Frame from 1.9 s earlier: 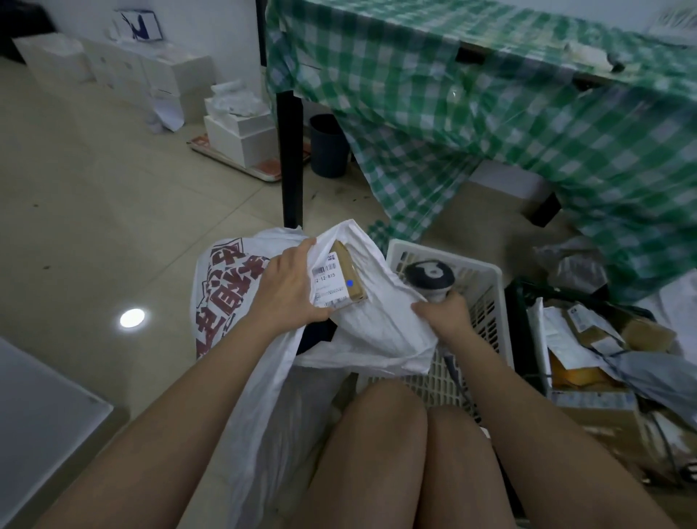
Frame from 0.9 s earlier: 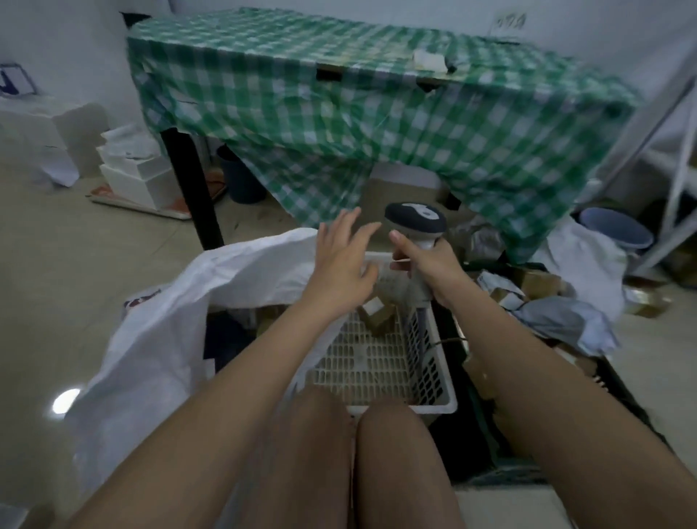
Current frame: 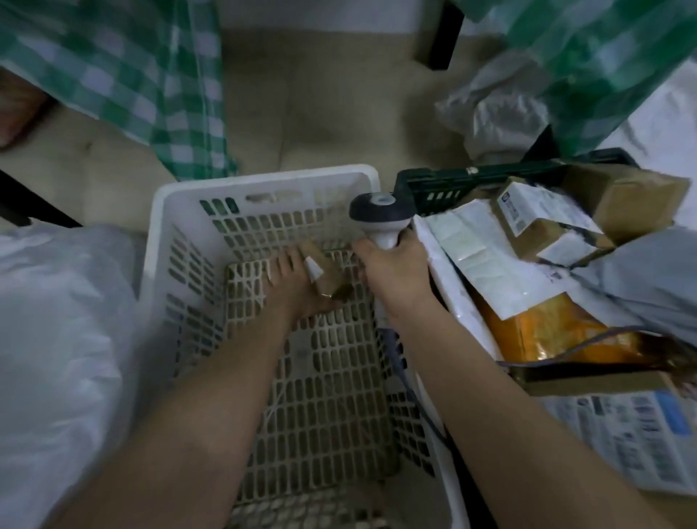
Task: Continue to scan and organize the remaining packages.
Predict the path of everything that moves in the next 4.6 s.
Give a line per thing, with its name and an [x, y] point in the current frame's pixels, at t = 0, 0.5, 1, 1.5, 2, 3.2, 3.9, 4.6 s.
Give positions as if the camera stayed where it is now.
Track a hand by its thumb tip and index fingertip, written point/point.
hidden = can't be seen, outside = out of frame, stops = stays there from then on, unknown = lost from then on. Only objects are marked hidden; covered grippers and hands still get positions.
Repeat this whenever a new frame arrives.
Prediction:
handheld barcode scanner: [382, 215] [436, 237] hidden hidden hidden hidden hidden hidden
large white woven sack: [60, 365] [60, 365] [60, 365] [60, 365] [60, 365] [60, 365] [60, 365] [86, 397]
taped cardboard box with scribbled white label: [322, 273] [315, 272] hidden hidden hidden hidden hidden outside
left hand: [344, 300]/[287, 243] [343, 317]/[250, 248] unknown
right hand: [357, 240]/[365, 237] [391, 270]/[405, 266] unknown

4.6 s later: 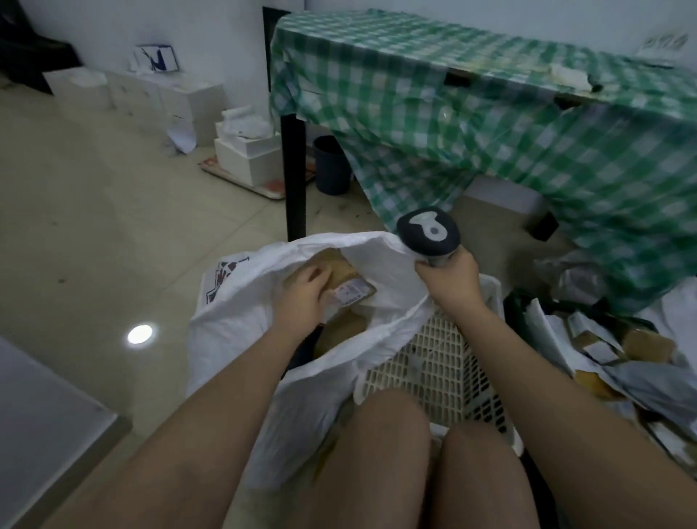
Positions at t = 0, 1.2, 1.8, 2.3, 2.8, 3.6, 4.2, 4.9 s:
handheld barcode scanner: [428, 235] outside [696, 433] outside outside [685, 337] [654, 324] [648, 354]
large white woven sack: [294, 338] [276, 313] stops
taped cardboard box with scribbled white label: [335, 281] [326, 305] stops
cardboard box with red tape and blue-striped label: [648, 472] [648, 472] [632, 424] [648, 411] [671, 393] [575, 293] [537, 306] [528, 306]
left hand: [335, 291]/[328, 268] [590, 379]/[605, 384] [645, 435]/[616, 420] [644, 409]/[632, 400] outside/[626, 323] [580, 303]/[527, 291] [528, 329]/[520, 320] [534, 340]/[518, 315]
right hand: [420, 265]/[427, 249] [684, 467]/outside [666, 431]/[687, 433] [663, 420]/[676, 420] outside [634, 330]/[645, 326] [620, 331]/[628, 324] [616, 365]/[620, 375]

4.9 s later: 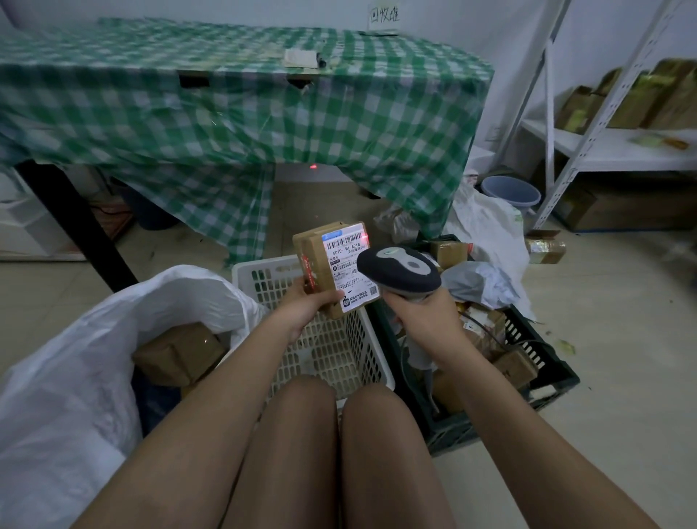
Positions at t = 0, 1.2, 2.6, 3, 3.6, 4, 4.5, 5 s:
handheld barcode scanner: [399, 273] [384, 252] [258, 248] [329, 258] [504, 348] [492, 355] [507, 322] [430, 275]
large white woven sack: [114, 382] [114, 382] [120, 392] [137, 387] stops
cardboard box with red tape and blue-striped label: [337, 268] [272, 245] [219, 324] [218, 346] stops
cardboard box marked 4-2: [449, 393] [449, 393] [449, 393] [449, 393] [449, 393] [457, 367] [455, 343] [375, 297]
left hand: [342, 297]/[330, 280] [275, 280]/[255, 253] [209, 331]/[215, 328] [239, 294]/[256, 287] [447, 343]/[446, 345] [469, 357]/[464, 363] [454, 380]/[438, 306] [394, 280]/[350, 270]
right hand: [383, 292]/[389, 298] [364, 271]/[372, 263] [250, 276]/[258, 270] [312, 277]/[325, 271] [487, 361]/[493, 355] [479, 361]/[487, 351] [481, 330]/[500, 317] [405, 288]/[427, 267]

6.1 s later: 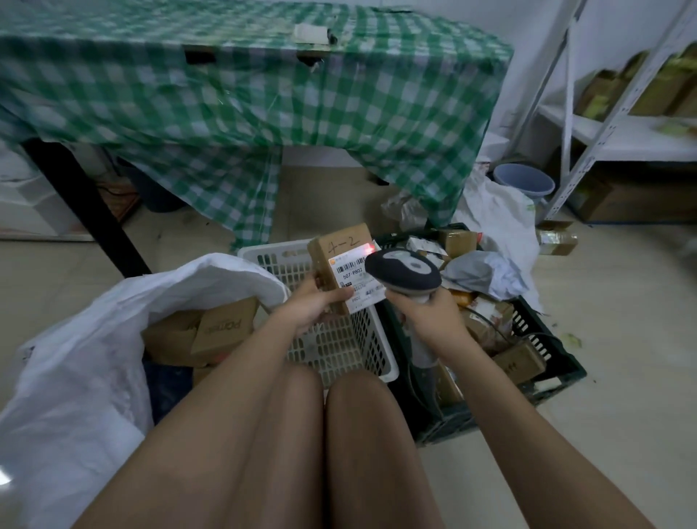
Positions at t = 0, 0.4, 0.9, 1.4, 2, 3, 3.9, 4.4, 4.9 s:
handheld barcode scanner: [403, 274] [412, 290] [424, 290] [429, 293] [430, 285] [253, 214] [422, 291] [570, 358] [566, 351]
large white woven sack: [125, 371] [125, 371] [125, 371] [125, 371] [125, 371] [121, 367] [164, 345] stops
cardboard box marked 4-2: [347, 268] [358, 269] [363, 268] [354, 263] [348, 262] [216, 278] [197, 295] stops
printed John Jeff cardboard box: [518, 361] [518, 361] [518, 361] [518, 361] [518, 361] [518, 361] [518, 361] [518, 361] [518, 347]
left hand: [356, 294]/[343, 276] [367, 294]/[357, 274] [371, 293]/[356, 269] [361, 292]/[350, 271] [351, 291]/[333, 266] [196, 302]/[176, 263] [337, 272]/[354, 265] [486, 345]/[486, 341] [526, 372]/[493, 332]
right hand: [386, 290]/[394, 288] [401, 313]/[408, 316] [408, 313]/[415, 305] [413, 320]/[423, 320] [412, 312]/[423, 315] [254, 243]/[257, 234] [406, 308]/[411, 302] [547, 360]/[552, 361] [539, 356]/[542, 351]

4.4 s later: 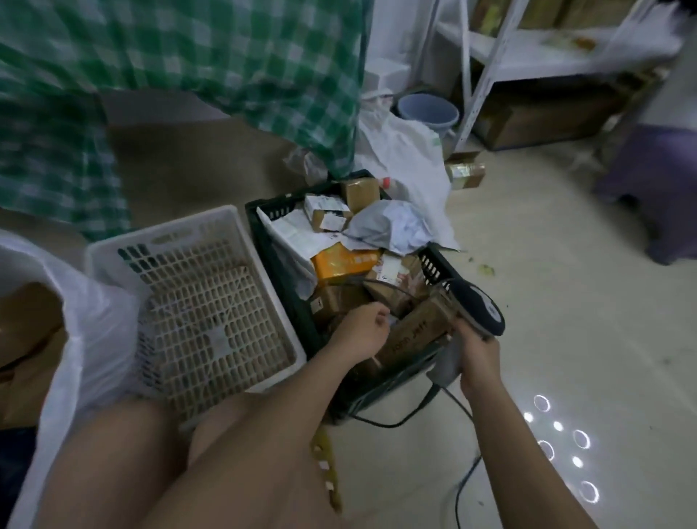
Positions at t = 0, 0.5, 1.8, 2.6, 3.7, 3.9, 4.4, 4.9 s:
handheld barcode scanner: [473, 310] [470, 301] [307, 246] [274, 294] [294, 303] [292, 301] [163, 249] [31, 272]
large white woven sack: [60, 360] [60, 360] [60, 360] [60, 360] [60, 360] [60, 360] [60, 360] outside
printed John Jeff cardboard box: [416, 330] [425, 303] [207, 290] [212, 291] [222, 289] [221, 291] outside outside
left hand: [387, 314]/[390, 307] [435, 330]/[401, 292] [192, 305]/[160, 261] [184, 303]/[183, 257] [182, 306]/[182, 261] [180, 308]/[178, 261] outside outside
right hand: [451, 318]/[457, 316] [445, 311]/[448, 305] [263, 268]/[287, 256] [279, 324]/[282, 318] [290, 330]/[311, 316] [295, 331]/[311, 334] [162, 287]/[168, 290] [67, 311]/[63, 312]

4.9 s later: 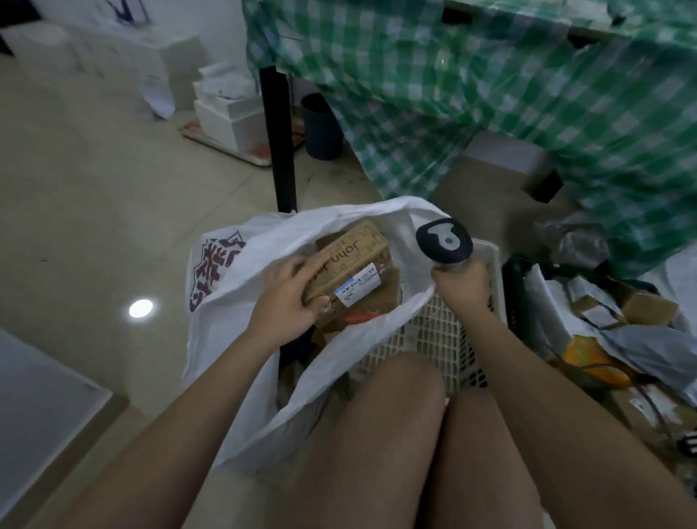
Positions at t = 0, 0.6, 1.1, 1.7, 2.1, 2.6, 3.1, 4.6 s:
handheld barcode scanner: [444, 242] [468, 227] [573, 302] outside [640, 352] [652, 339] outside [644, 385]
large white woven sack: [294, 322] [307, 293] [284, 281] stops
printed John Jeff cardboard box: [346, 267] [364, 255] [361, 265] stops
white plastic mailer envelope: [542, 311] [542, 311] [542, 311] [542, 311] [538, 304] [576, 285] [601, 293] [563, 298]
left hand: [325, 295]/[325, 249] [376, 287]/[383, 257] [430, 263]/[442, 264] [593, 338]/[587, 326] [546, 316]/[531, 309] [529, 299]/[545, 285] [526, 304]/[535, 280] [524, 304]/[521, 280]
right hand: [437, 274]/[448, 276] [454, 255]/[468, 263] [545, 315]/[548, 320] [677, 403]/[688, 412] [617, 358]/[619, 360] [628, 331]/[635, 335] [676, 345]/[690, 343] [621, 404]/[621, 412]

